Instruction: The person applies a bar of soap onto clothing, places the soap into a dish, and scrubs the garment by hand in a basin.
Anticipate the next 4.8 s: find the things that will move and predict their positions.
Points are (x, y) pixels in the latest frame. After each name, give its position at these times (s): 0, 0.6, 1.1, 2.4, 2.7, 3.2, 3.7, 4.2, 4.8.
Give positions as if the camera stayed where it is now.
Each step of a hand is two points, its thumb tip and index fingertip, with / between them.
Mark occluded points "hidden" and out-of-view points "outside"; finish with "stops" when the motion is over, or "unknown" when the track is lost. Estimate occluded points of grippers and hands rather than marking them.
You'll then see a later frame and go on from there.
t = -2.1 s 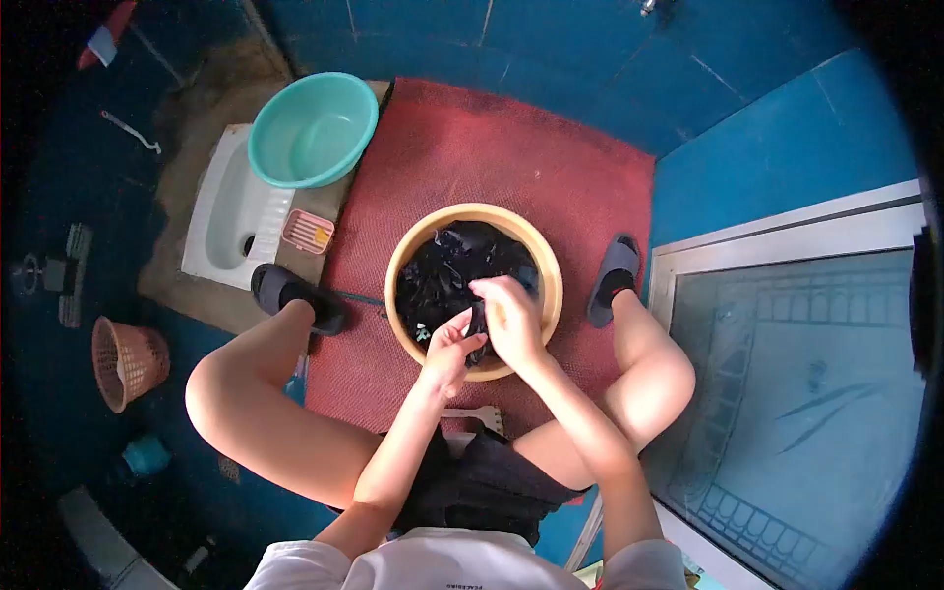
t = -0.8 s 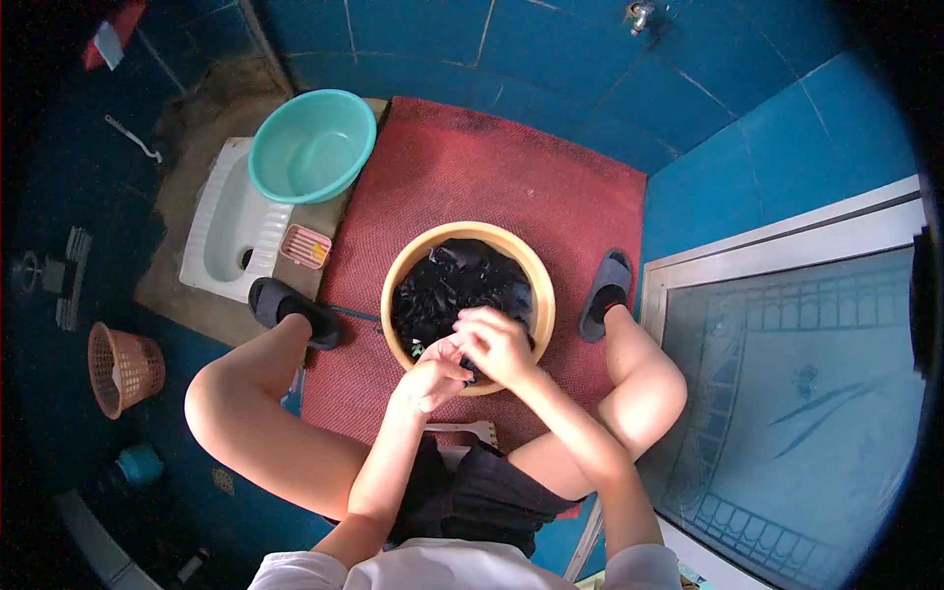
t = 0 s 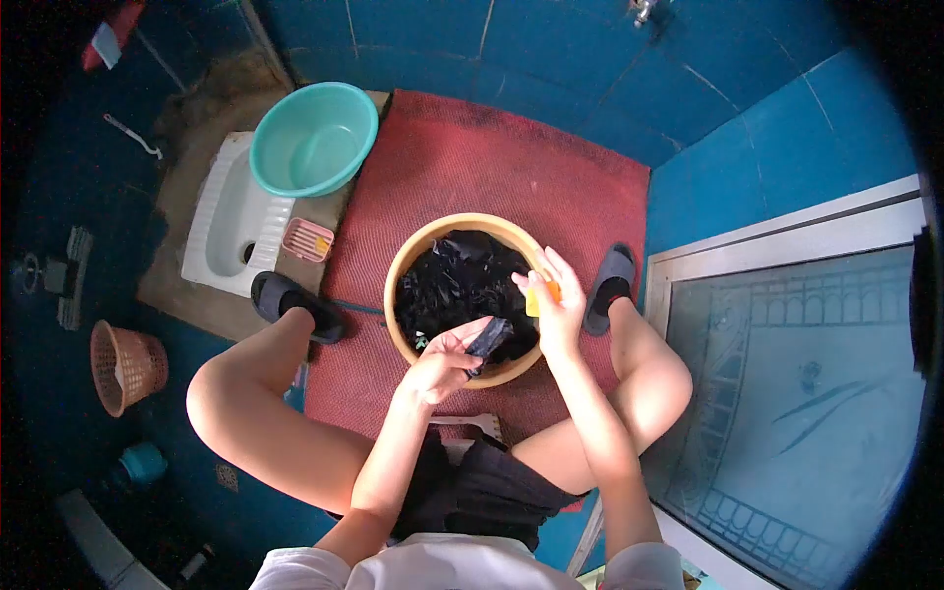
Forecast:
yellow-orange soap bar: (541, 296) (504, 316) hidden (483, 309) (493, 300) (536, 275) (500, 312) (494, 315) (497, 306)
left hand: (479, 368)/(494, 323) (479, 338)/(483, 323) (477, 361)/(492, 323) (483, 344)/(478, 322) (488, 342)/(484, 324) (494, 343)/(498, 339) (490, 337)/(498, 334) stops
right hand: (539, 273)/(547, 252) (489, 304)/(495, 301) (484, 308)/(495, 312) (482, 300)/(471, 289) (496, 282)/(487, 274) (541, 259)/(538, 249) (498, 295)/(503, 290) stops

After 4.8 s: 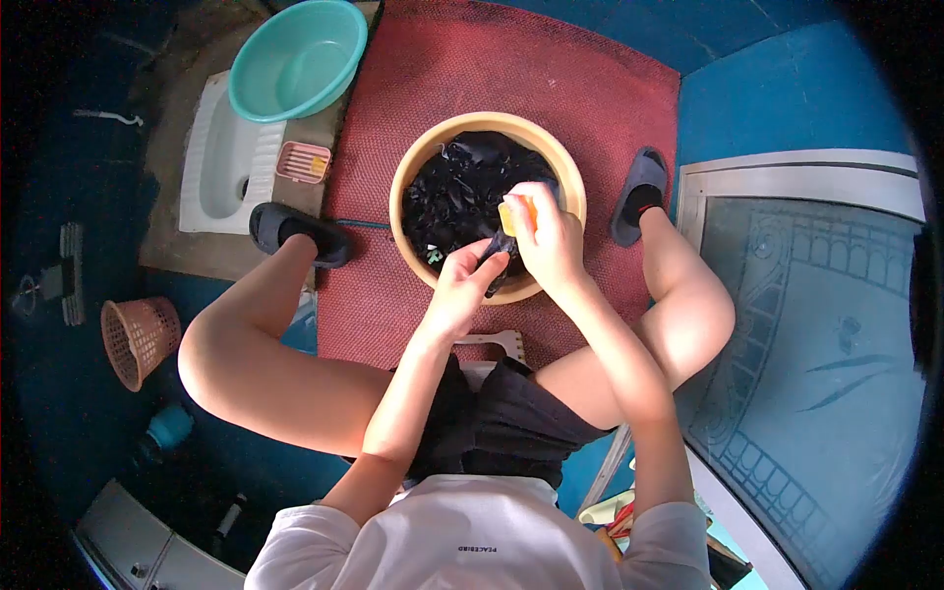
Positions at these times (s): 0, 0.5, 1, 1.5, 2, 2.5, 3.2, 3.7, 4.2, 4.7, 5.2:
yellow-orange soap bar: (515, 215) (507, 233) (515, 223) (513, 225) (509, 233) (513, 227) (508, 230) (507, 232) (504, 233) (509, 227) (521, 216)
left hand: (504, 255)/(516, 249) (511, 270)/(514, 242) (499, 260)/(507, 239) (489, 255)/(495, 231) unknown
right hand: (512, 202)/(516, 195) (501, 221)/(507, 210) (509, 212)/(517, 208) (509, 211)/(516, 204) (505, 218)/(511, 210) (513, 210)/(518, 202) (505, 217)/(509, 211) (503, 220)/(509, 216) (501, 214)/(508, 212) (508, 212)/(512, 208) (523, 196)/(526, 194)

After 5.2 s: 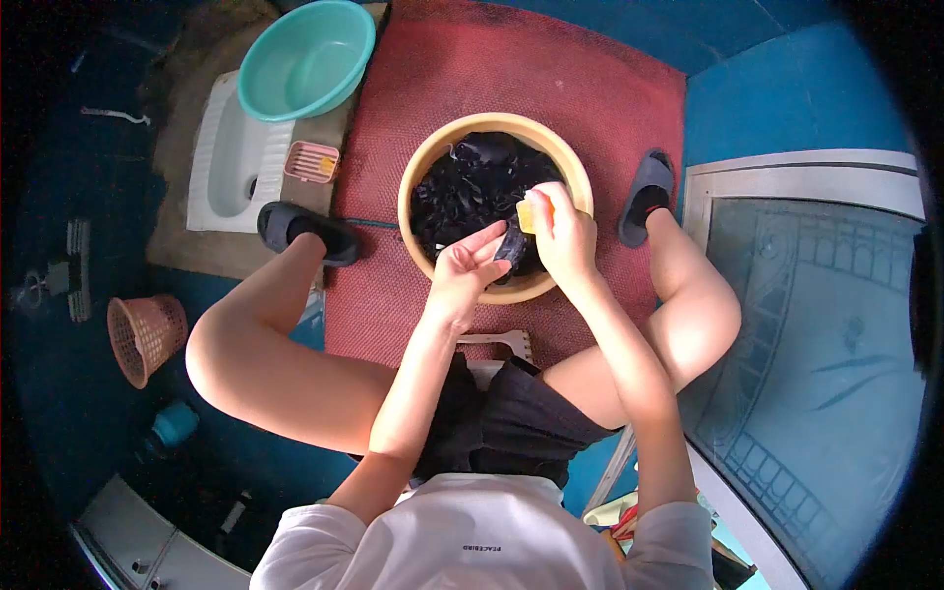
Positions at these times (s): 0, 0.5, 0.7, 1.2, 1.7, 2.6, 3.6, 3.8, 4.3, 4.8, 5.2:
yellow-orange soap bar: (529, 215) (509, 227) (501, 238) (508, 229) (501, 231) (505, 223) (365, 145) (320, 163) (306, 164) stops
wet black garment: (512, 248) (509, 260) (506, 268) (506, 263) (496, 266) (498, 259) (460, 224) (445, 227) (452, 228) (480, 223) (533, 211)
left hand: (507, 270)/(505, 227) (508, 267)/(506, 226) (505, 265)/(504, 225) (501, 264)/(503, 225) (492, 240)/(492, 224) (480, 231)/(490, 228) (446, 219)/(449, 222) (437, 214)/(443, 215) (484, 227)/(487, 218) (449, 211)/(474, 214) (488, 215)/(496, 234)
right hand: (532, 196)/(535, 193) (506, 210)/(512, 206) (498, 224)/(502, 219) (514, 208)/(514, 204) (508, 211)/(509, 209) (511, 200)/(509, 201) (353, 143)/(353, 133) (316, 169)/(317, 153) (303, 163)/(307, 154) (464, 226)/(483, 232) (544, 160)/(543, 162)

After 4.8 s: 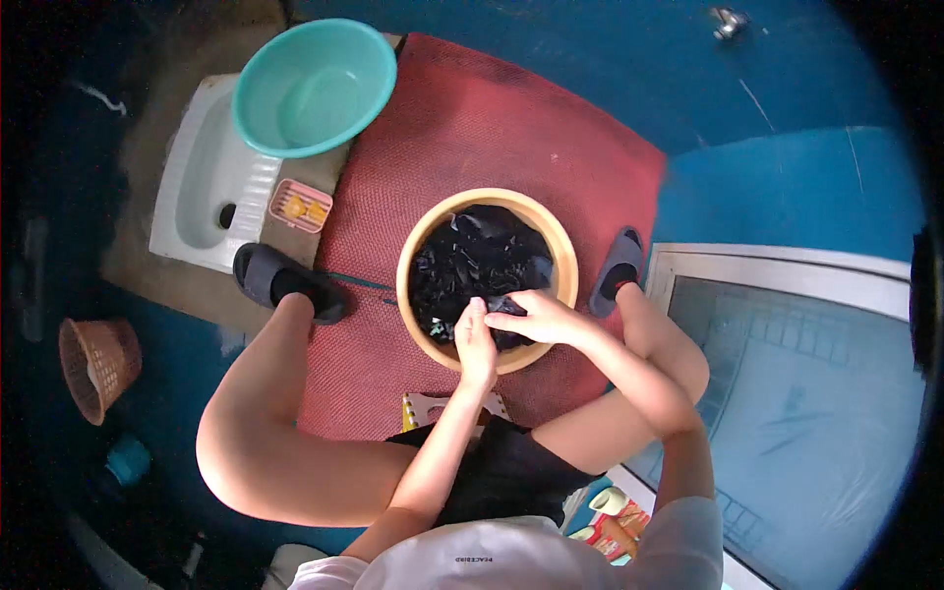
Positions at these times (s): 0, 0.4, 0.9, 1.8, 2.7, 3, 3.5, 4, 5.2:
wet black garment: (501, 316) (558, 314) (513, 357) (526, 306) (539, 316) (537, 323) (539, 323) (531, 323) (514, 353)
left hand: (473, 301)/(496, 305) (513, 311)/(517, 328) (478, 311)/(496, 310) (466, 316)/(488, 312) (498, 323)/(510, 318) (487, 320)/(505, 319) (500, 327)/(517, 322) (475, 324)/(494, 316) (496, 323)/(505, 322)
right hand: (490, 320)/(499, 321) (583, 277)/(577, 276) (484, 334)/(503, 340) (474, 336)/(492, 344) (485, 344)/(499, 347) (484, 353)/(494, 356) (490, 354)/(501, 356) (491, 349)/(499, 356) (503, 306)/(508, 324)

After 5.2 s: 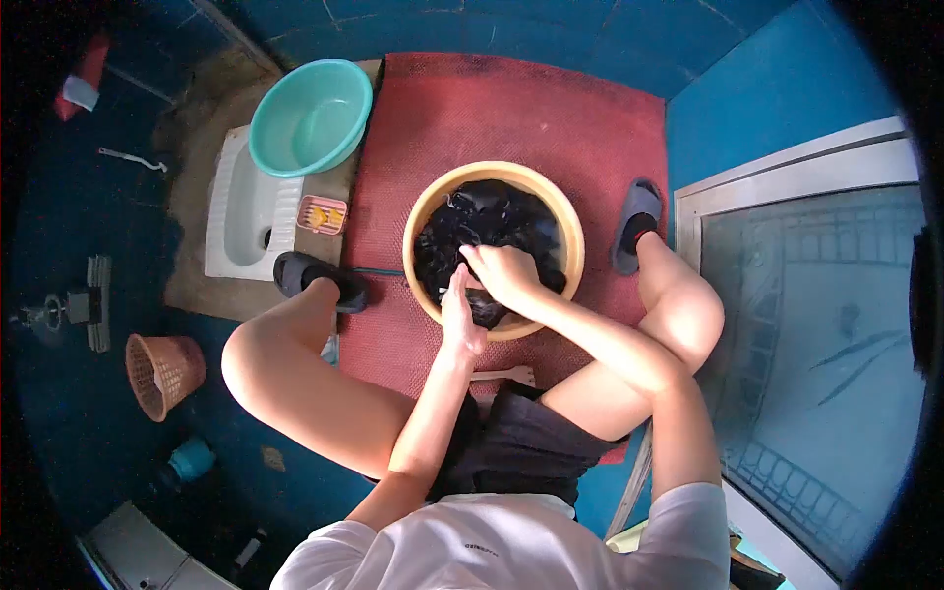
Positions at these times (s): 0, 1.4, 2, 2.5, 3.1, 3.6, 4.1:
wet black garment: (487, 298) (484, 271) (509, 255) (474, 301) (487, 272) stops
left hand: (460, 268)/(471, 268) (429, 266)/(441, 281) (439, 265)/(452, 275) (440, 271)/(456, 277) (432, 265)/(443, 274) (423, 280)/(436, 284) (431, 278)/(443, 282)
right hand: (465, 252)/(482, 272) (430, 317)/(442, 306) (440, 272)/(460, 279) (449, 276)/(461, 278) (439, 305)/(452, 306) (421, 305)/(437, 302) (444, 303)/(454, 299)

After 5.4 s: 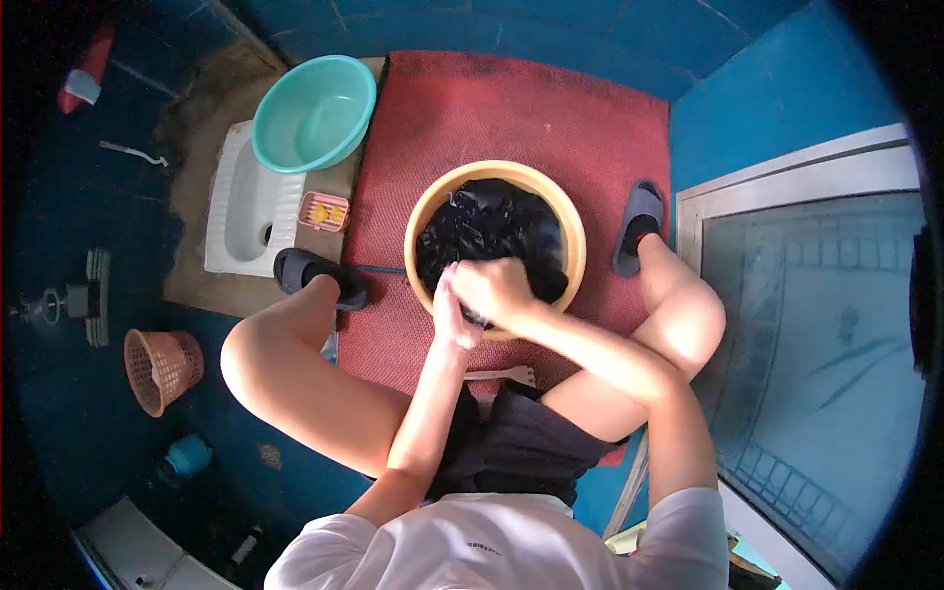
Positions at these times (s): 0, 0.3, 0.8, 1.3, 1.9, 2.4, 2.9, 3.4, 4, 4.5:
wet black garment: (481, 311) (500, 266) (488, 274) (481, 281) (470, 304) (472, 305) (471, 305) (477, 294) (473, 271) (495, 270)
left hand: (444, 270)/(458, 271) (441, 272)/(453, 288) (441, 274)/(452, 284) (437, 276)/(451, 282) (442, 264)/(450, 278) (444, 267)/(452, 277) (440, 261)/(448, 278) (445, 262)/(446, 291) (425, 254)/(436, 273) (503, 289)/(490, 281)
right hand: (450, 303)/(464, 301) (447, 306)/(457, 300) (446, 292)/(456, 292) (444, 304)/(456, 304) (452, 289)/(462, 291) (448, 286)/(464, 294) (440, 282)/(453, 278) (457, 254)/(474, 267) (492, 246)/(488, 244) (502, 251)/(494, 245)

